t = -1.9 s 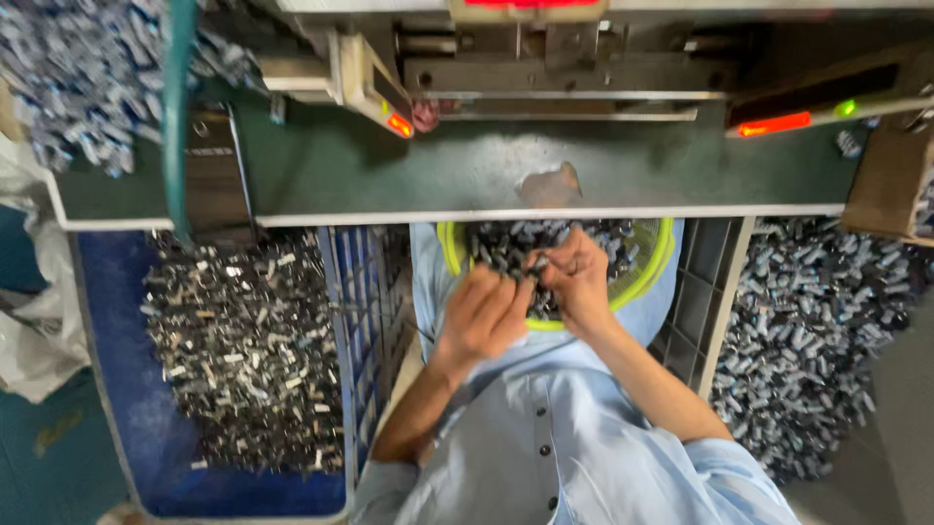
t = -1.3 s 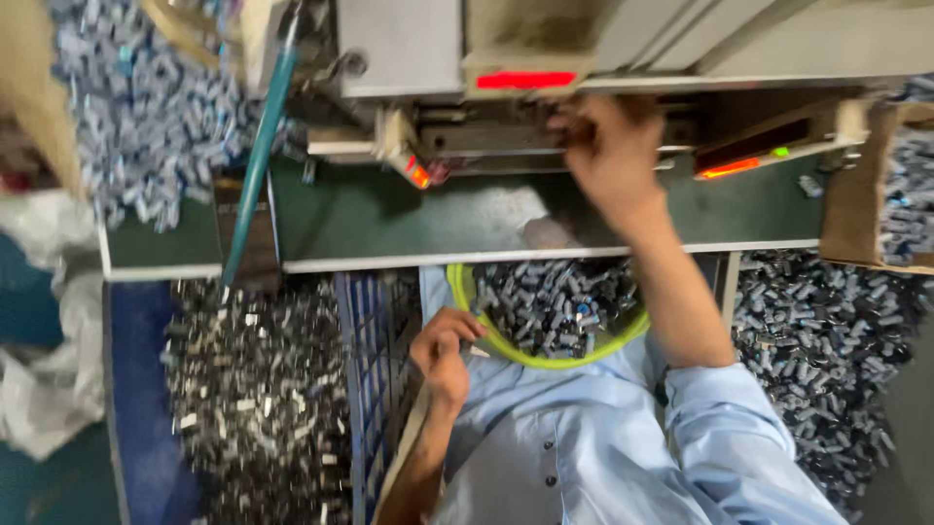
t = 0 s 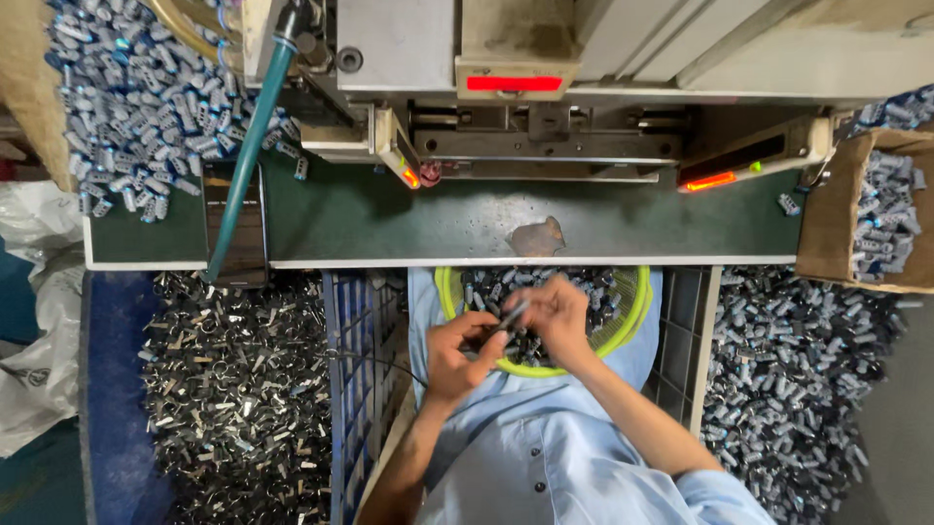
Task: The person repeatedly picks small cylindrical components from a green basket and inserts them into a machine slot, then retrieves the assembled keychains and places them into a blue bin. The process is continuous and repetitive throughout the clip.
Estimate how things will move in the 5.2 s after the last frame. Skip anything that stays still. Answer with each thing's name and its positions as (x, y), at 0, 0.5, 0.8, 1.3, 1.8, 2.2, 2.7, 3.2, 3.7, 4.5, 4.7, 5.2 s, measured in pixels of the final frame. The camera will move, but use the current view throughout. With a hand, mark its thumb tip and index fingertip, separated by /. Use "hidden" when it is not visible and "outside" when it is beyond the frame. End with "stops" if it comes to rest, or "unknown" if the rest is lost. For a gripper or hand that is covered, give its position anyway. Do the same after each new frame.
small gray and blue cylindrical component: (514, 314) (553, 119) (552, 120) hidden hidden hidden hidden hidden hidden hidden hidden hidden
small gray and blue cylindrical component: hidden hidden hidden hidden hidden (526, 327) (523, 320) (571, 103) (555, 118) (555, 118) hidden hidden
small gray and blue cylindrical component: hidden hidden hidden hidden hidden hidden hidden hidden hidden (520, 311) (570, 285) (557, 122)
left hand: (498, 340)/(494, 331) (439, 348)/(477, 346) (487, 327)/(489, 327) (532, 320)/(531, 312) (528, 331)/(524, 315) (516, 331)/(519, 324) (507, 346)/(507, 330) (498, 333)/(504, 340) (476, 330)/(488, 336) (486, 338)/(479, 328) (279, 398)/(321, 411) (468, 341)/(482, 338)
right hand: (522, 305)/(536, 293) (575, 129)/(560, 121) (584, 216)/(572, 224) (558, 279)/(570, 261) (558, 314)/(552, 303) (535, 333)/(532, 317) (525, 316)/(547, 310) (600, 115)/(586, 105) (533, 273)/(540, 254) (520, 315)/(542, 291) (571, 280)/(610, 265) (573, 120)/(555, 113)

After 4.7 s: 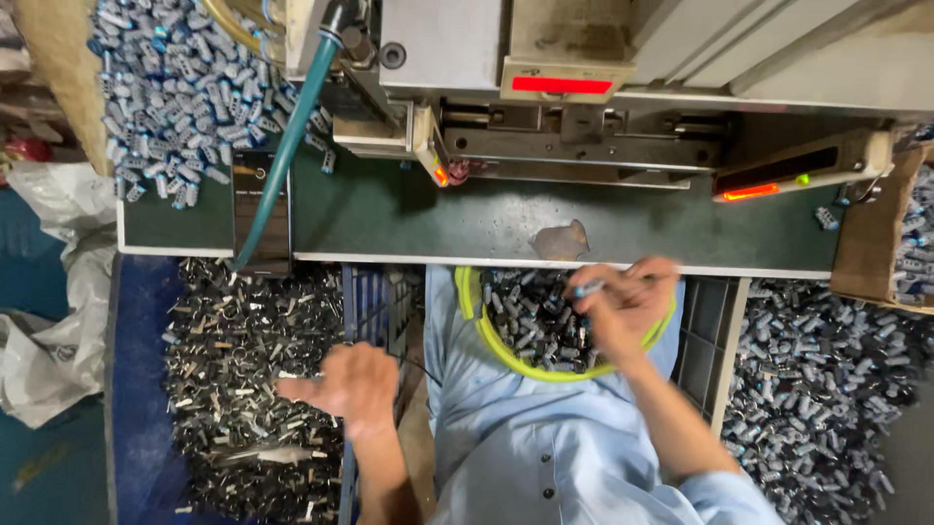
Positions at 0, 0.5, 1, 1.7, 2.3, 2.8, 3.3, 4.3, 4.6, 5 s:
small gray and blue cylindrical component: (587, 289) (584, 122) (582, 131) hidden hidden hidden hidden hidden hidden hidden
small gray and blue cylindrical component: hidden hidden hidden hidden (520, 330) (546, 315) (626, 155) (593, 128) hidden hidden
small gray and blue cylindrical component: hidden hidden hidden hidden hidden hidden hidden (514, 338) (530, 325) (558, 291)
left hand: (296, 389)/(337, 404) (484, 341)/(497, 338) (505, 318)/(500, 313) (523, 335)/(526, 302) (515, 345)/(503, 313) (520, 343)/(530, 327) (476, 349)/(496, 366) (511, 346)/(510, 338) (512, 343)/(506, 330) (487, 385)/(481, 370)
right hand: (590, 284)/(632, 271) (605, 122)/(588, 113) (540, 309)/(534, 276) (540, 330)/(538, 319) (539, 334)/(538, 315) (549, 316)/(557, 307) (638, 170)/(626, 148) (527, 343)/(527, 343) (529, 331)/(544, 312) (552, 295)/(583, 292)

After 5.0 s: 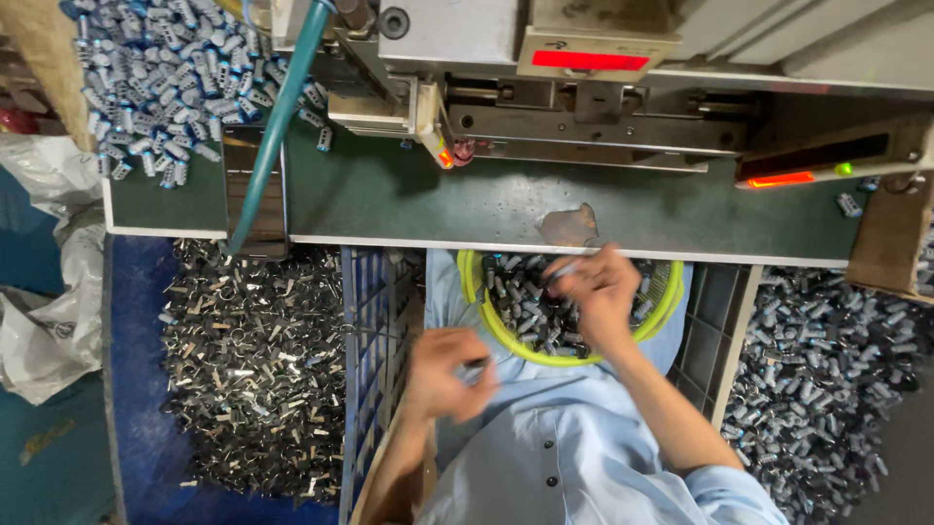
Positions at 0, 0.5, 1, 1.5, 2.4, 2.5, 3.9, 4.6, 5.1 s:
small gray and blue cylindrical component: (562, 273) (607, 92) (600, 95) hidden hidden hidden hidden hidden hidden
small gray and blue cylindrical component: hidden hidden hidden hidden (601, 277) (605, 273) (615, 92) hidden hidden
small gray and blue cylindrical component: hidden hidden hidden hidden hidden hidden (536, 309) (538, 304) (553, 218)
left hand: (489, 370)/(483, 355) (477, 354)/(497, 343) (517, 314)/(515, 306) (531, 335)/(528, 328) (532, 323)/(527, 315) (527, 316)/(525, 308) (523, 323)/(520, 321) (507, 340)/(517, 327) (515, 330)/(510, 314)
right hand: (556, 279)/(588, 275) (628, 101)/(609, 66) (558, 313)/(545, 297) (564, 290)/(551, 265) (596, 280)/(620, 273) (598, 275)/(622, 269) (535, 303)/(538, 278) (542, 304)/(556, 294) (640, 108)/(639, 116)

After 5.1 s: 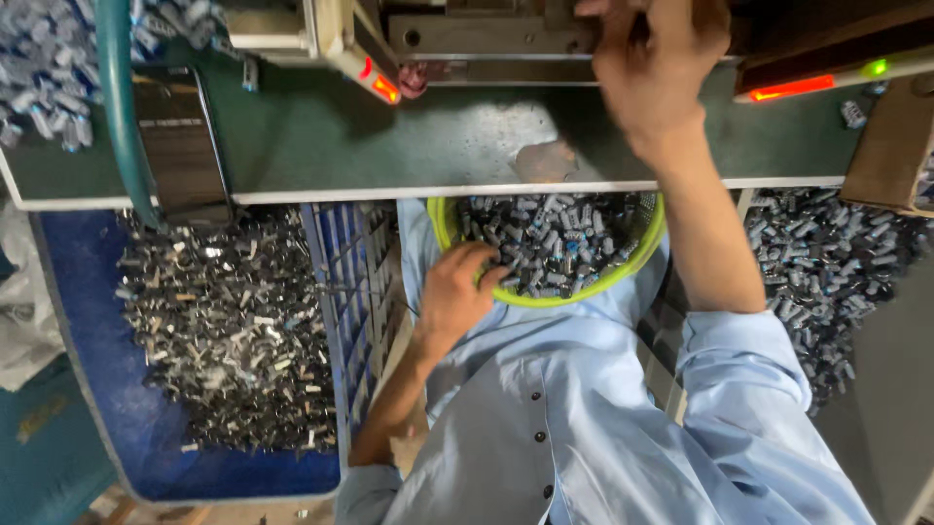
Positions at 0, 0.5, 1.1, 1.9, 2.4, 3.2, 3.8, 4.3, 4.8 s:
small gray and blue cylindrical component: (531, 149) (547, 15) (557, 6) hidden hidden hidden hidden hidden hidden
small gray and blue cylindrical component: hidden hidden (530, 277) (552, 233) outside hidden hidden hidden hidden
small gray and blue cylindrical component: hidden hidden hidden hidden hidden hidden (521, 252) (599, 164) hidden
left hand: (498, 273)/(492, 258) (557, 202)/(552, 186) (514, 274)/(528, 271) (511, 274)/(523, 266) (459, 271)/(485, 273) (460, 269)/(485, 275) (504, 260)/(502, 245) (459, 285)/(475, 290) (519, 219)/(529, 202)
right hand: (628, 2)/(627, 12) (599, 21)/(561, 10) (534, 269)/(523, 256) (551, 237)/(567, 227) (618, 18)/(610, 6) (624, 21)/(590, 7) (527, 250)/(542, 239) (598, 148)/(624, 163) (601, 16)/(584, 10)

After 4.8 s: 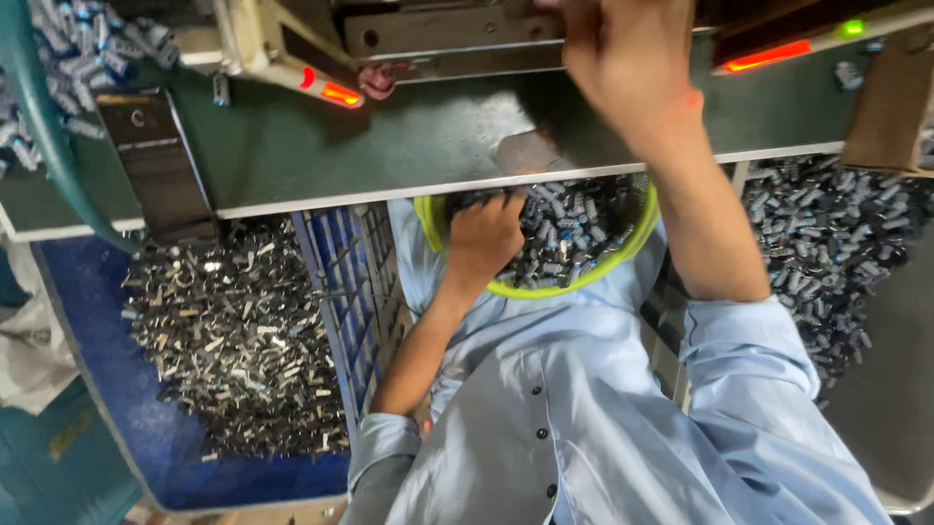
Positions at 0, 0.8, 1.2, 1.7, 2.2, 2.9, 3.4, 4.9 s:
small gray and blue cylindrical component: hidden (528, 227) (535, 249) (526, 262) hidden hidden hidden hidden
left hand: (511, 210)/(520, 192) (514, 236)/(514, 219) (514, 249)/(511, 245) (511, 269)/(504, 265) (487, 266)/(478, 260) (409, 326)/(457, 290) (491, 269)/(480, 255) (516, 179)/(515, 175)
right hand: outside (546, 231)/(536, 216) (538, 248)/(553, 235) (528, 270)/(550, 254) (528, 194)/(514, 158) (539, 250)/(540, 239) (524, 261)/(522, 244) (585, 22)/(564, 7)

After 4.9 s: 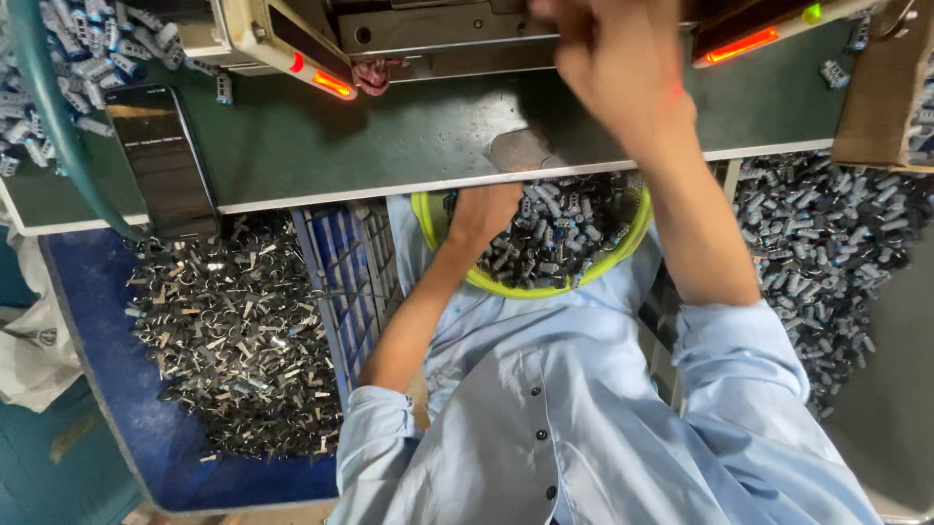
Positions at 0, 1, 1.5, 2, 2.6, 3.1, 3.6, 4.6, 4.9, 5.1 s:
small gray and blue cylindrical component: hidden (533, 234) (529, 236) (563, 166) outside outside outside hidden hidden hidden
left hand: (513, 181)/(512, 178) (510, 245)/(504, 235) (512, 249)/(506, 246) (485, 254)/(490, 243) (461, 254)/(474, 265) (480, 260)/(469, 246) (474, 261)/(473, 249) (294, 301)/(315, 282) (431, 274)/(433, 264) (466, 258)/(464, 255)
right hand: (573, 24)/(552, 10) (537, 235)/(549, 220) (530, 239)/(553, 234) (558, 172)/(587, 159) (574, 10)/(545, 19) (501, 255)/(503, 244) (498, 255)/(512, 223) (594, 1)/(588, 4) (619, 66)/(589, 49) (540, 209)/(524, 203)

